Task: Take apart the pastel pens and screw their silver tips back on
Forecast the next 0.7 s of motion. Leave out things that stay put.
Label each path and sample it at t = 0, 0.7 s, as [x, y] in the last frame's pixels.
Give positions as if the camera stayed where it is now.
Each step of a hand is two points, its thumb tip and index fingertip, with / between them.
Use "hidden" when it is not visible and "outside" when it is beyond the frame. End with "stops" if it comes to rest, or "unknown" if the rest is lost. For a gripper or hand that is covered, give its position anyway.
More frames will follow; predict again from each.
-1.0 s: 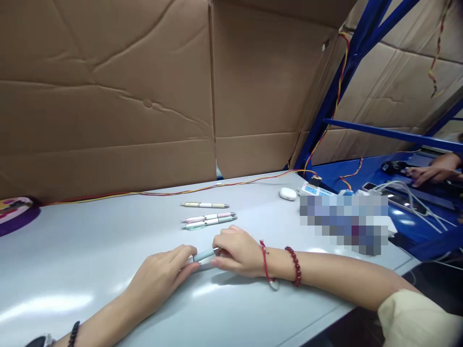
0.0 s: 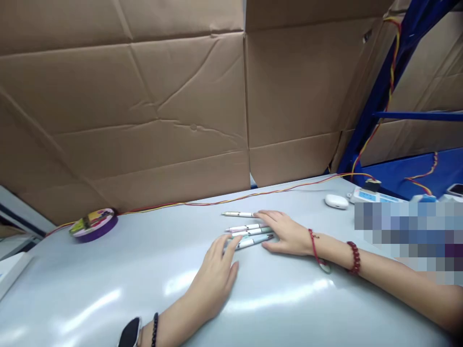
blue and white pen: [250, 242] [245, 260]
green and white pen: [250, 232] [246, 251]
pink and white pen: [250, 227] [246, 247]
cream and white pen: [243, 214] [247, 241]
left hand: [232, 261]/[240, 237] [239, 267]/[241, 250]
right hand: [263, 244]/[252, 218] [274, 248]/[253, 232]

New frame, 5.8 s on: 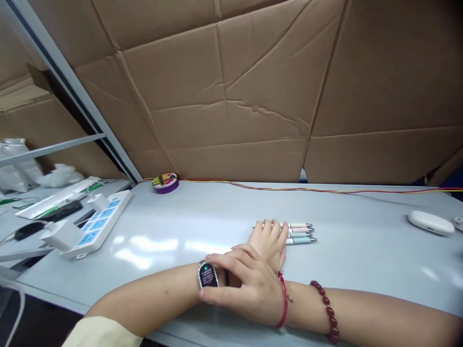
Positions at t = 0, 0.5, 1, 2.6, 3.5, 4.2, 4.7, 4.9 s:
blue and white pen: [290, 241] [290, 241] [290, 241] [290, 241] [279, 241] [284, 240] [293, 265] [287, 258]
right hand: [209, 293]/[200, 291] [212, 296]/[206, 287] [214, 294]/[213, 290] [215, 295]/[208, 283] [291, 238]/[282, 229] [321, 240]/[315, 243] [324, 247]/[339, 268] [324, 252]/[328, 265]

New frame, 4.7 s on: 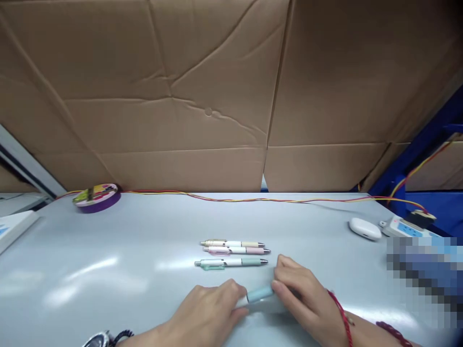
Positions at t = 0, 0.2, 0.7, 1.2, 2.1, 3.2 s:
blue and white pen: [248, 297] [242, 287] [240, 290] [239, 287] [233, 287] [232, 289]
silver pen tip: hidden hidden hidden hidden [268, 283] [277, 247]
left hand: [241, 300]/[243, 298] [233, 287]/[238, 294] [237, 288]/[238, 286] [235, 289]/[232, 295] [224, 293]/[255, 281] [235, 295]/[254, 285]
right hand: [273, 281]/[290, 305] [273, 289]/[278, 303] [266, 281]/[274, 296] [264, 282]/[273, 296] [272, 288]/[266, 286] [281, 247]/[276, 249]

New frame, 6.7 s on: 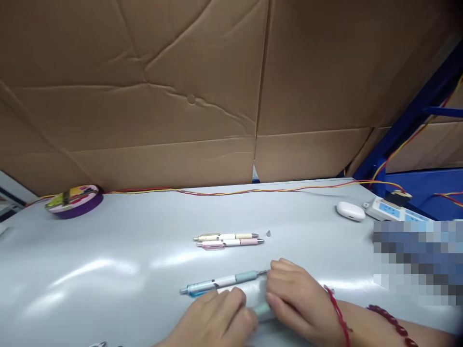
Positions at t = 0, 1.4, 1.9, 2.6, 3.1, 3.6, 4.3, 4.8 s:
green and white pen: [250, 315] [235, 304] [234, 304] [235, 305] [234, 301] [234, 299] [238, 323] [228, 295]
silver pen tip: hidden [265, 281] [264, 281] [265, 281] [264, 274] [266, 272] [272, 240] hidden
left hand: [257, 345]/[245, 328] [241, 304]/[242, 311] [243, 304]/[241, 311] [242, 305]/[242, 312] [242, 301]/[241, 304] [241, 301]/[260, 278] [240, 324]/[269, 318] [242, 296]/[260, 295]
right hand: [265, 295]/[281, 316] [262, 286]/[264, 293] [263, 287]/[261, 290] [266, 301]/[258, 282] [265, 279]/[257, 277] [267, 275]/[260, 277] [271, 236]/[289, 250] [273, 240]/[267, 237]

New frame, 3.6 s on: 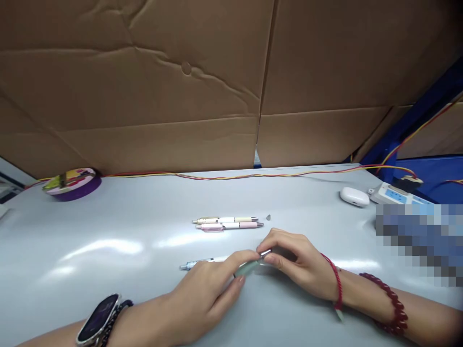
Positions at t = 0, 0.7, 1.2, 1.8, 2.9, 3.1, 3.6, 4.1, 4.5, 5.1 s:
green and white pen: [231, 278] [236, 300] [226, 274] [216, 265] stops
pink and white pen: [230, 226] [230, 226] [230, 226] [233, 226] [246, 311] [236, 302] [236, 286] [235, 312] [237, 302] [235, 294]
silver pen tip: [265, 254] [271, 223] hidden hidden [275, 227] stops
silver pen tip: hidden hidden hidden [265, 225] [270, 272] [271, 272] [269, 267] [277, 301] [271, 294] [263, 285]
left hand: [239, 278]/[259, 259] [237, 299]/[266, 294] [240, 275]/[258, 273] [255, 343]/[258, 340] [263, 332]/[255, 288] [260, 304]/[250, 310] [249, 275]/[248, 308] [254, 313]/[243, 312] [249, 299]/[236, 307] [249, 301]/[232, 297]
right hand: [266, 256]/[259, 257] [271, 220]/[289, 233] [273, 223]/[267, 220] [267, 225]/[264, 228] [263, 259]/[283, 283] [267, 260]/[284, 285] [270, 274]/[264, 279] [274, 304]/[282, 313] [264, 296]/[280, 301] [261, 295]/[266, 293]

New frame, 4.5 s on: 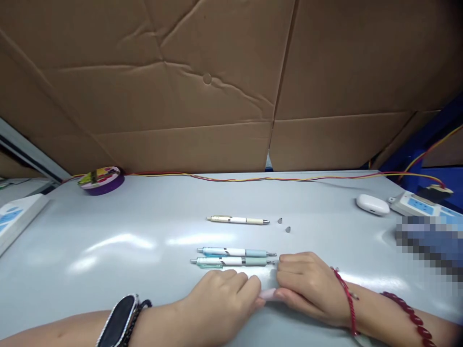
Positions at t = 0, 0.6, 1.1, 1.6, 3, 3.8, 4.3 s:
pink and white pen: [250, 298] [248, 291] [246, 280] [244, 278] [243, 282] [231, 265] [225, 260]
silver pen tip: [283, 293] [275, 285] [273, 277] [273, 276] hidden [301, 228] hidden
left hand: [262, 296]/[248, 304] [260, 299]/[243, 294] [256, 290]/[250, 286] [254, 287]/[258, 276] [236, 286]/[270, 279] [247, 264]/[257, 267] [254, 291]/[258, 297]
right hand: [277, 294]/[292, 303] [274, 294]/[278, 293] [273, 283]/[272, 282] [276, 276]/[272, 278] [300, 220]/[324, 238] [296, 229]/[315, 235] [260, 219]/[261, 218]

